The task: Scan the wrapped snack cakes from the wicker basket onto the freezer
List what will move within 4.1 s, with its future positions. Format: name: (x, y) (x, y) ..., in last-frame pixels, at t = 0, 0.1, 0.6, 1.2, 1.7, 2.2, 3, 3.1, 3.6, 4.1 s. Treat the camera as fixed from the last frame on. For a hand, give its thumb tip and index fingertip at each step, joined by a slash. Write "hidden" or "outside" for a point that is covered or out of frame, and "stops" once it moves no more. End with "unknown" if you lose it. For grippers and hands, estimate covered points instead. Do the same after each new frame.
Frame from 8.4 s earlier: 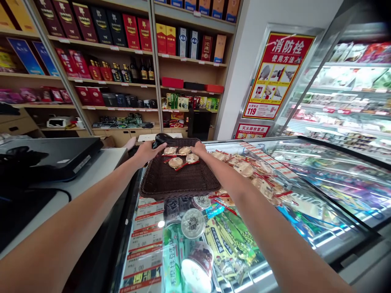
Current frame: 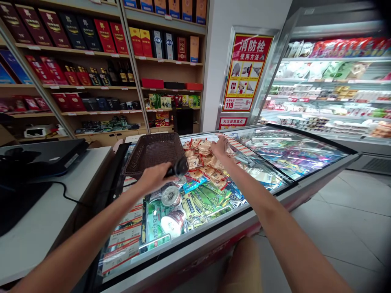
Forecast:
black handheld barcode scanner: (177, 168) (176, 179) (170, 190) stops
left hand: (177, 178)/(171, 170) (176, 189)/(171, 179) (172, 201)/(169, 187) (195, 149)/(185, 119) (191, 164)/(179, 133) (190, 174)/(190, 164) (201, 222)/(189, 224) (202, 222)/(190, 224) (205, 228)/(195, 228) (202, 229)/(191, 230)
right hand: (213, 142)/(216, 137) (213, 145)/(216, 140) (206, 162)/(211, 156) (204, 147)/(211, 118) (203, 160)/(204, 135) (203, 165)/(201, 161) (201, 203)/(205, 208) (201, 204)/(206, 209) (204, 207)/(210, 211) (203, 205)/(210, 210)

